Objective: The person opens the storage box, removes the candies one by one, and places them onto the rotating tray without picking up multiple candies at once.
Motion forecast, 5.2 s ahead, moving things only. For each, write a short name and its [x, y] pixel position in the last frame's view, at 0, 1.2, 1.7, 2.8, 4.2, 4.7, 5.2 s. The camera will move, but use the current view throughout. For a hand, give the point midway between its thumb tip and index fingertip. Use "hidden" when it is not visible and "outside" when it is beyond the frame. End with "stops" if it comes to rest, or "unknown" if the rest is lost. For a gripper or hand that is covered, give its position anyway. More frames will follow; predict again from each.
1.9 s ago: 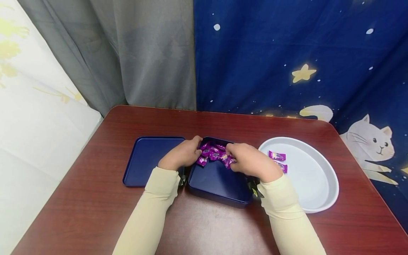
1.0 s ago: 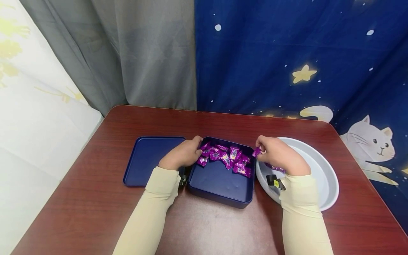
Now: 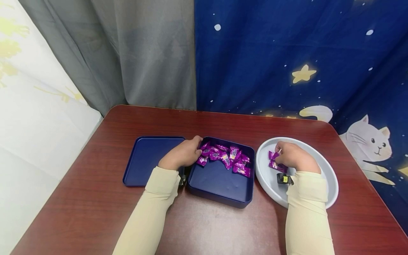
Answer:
right hand: [274, 158] [273, 152] [267, 150] [246, 152] [232, 157] [233, 157] [235, 159]

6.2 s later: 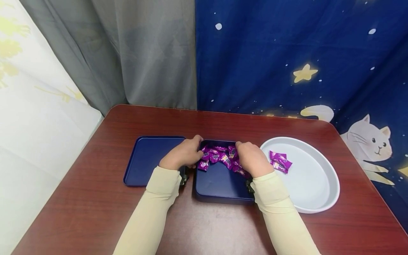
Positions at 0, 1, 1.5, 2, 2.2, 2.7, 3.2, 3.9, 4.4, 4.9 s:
right hand: [236, 152] [237, 146] [235, 150] [236, 154] [235, 156] [232, 158] [226, 163] [226, 165] [227, 163] [226, 158]

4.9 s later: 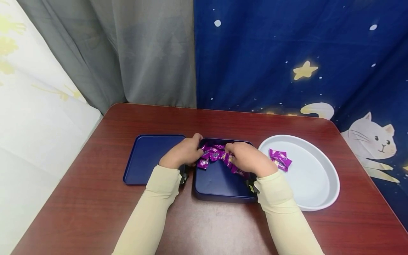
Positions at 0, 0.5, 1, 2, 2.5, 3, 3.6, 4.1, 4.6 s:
purple wrapped candy: [229, 157] [236, 152] [252, 148] [275, 152] stops
right hand: [225, 156] [233, 151] [250, 146] [275, 150] [280, 154] [280, 154] [276, 149] [267, 145] [254, 144]

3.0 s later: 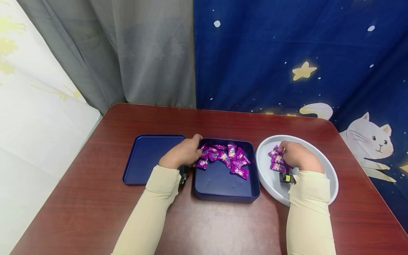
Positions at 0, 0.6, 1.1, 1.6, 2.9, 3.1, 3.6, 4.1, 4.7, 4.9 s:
right hand: [279, 154] [275, 149] [266, 145] [254, 144] [231, 161] stops

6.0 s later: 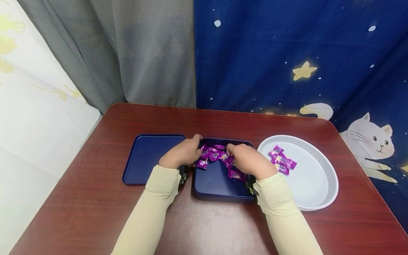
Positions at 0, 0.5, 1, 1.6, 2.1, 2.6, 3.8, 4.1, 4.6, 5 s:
purple wrapped candy: [229, 161] [231, 159] [234, 155] [247, 150] [261, 148] [274, 150] [284, 154] [284, 154] [287, 159] [287, 159]
right hand: [228, 158] [230, 157] [231, 152] [245, 149] [260, 147] [274, 148] [282, 153] [282, 151] [279, 147] [274, 143]

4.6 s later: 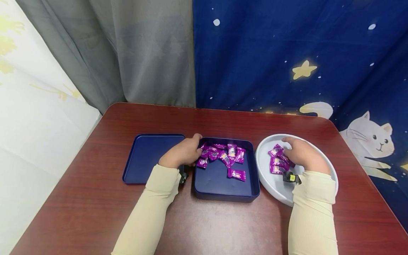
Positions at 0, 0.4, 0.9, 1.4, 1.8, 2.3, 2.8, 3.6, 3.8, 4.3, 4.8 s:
purple wrapped candy: [237, 174] [237, 174] [237, 174] [237, 174] [237, 174] hidden hidden [228, 159] [227, 155] [230, 152] [240, 149]
right hand: [279, 146] [274, 142] [256, 142] [231, 153] [225, 159] [226, 172] [230, 172] [224, 156] [224, 152] [225, 153] [233, 148]

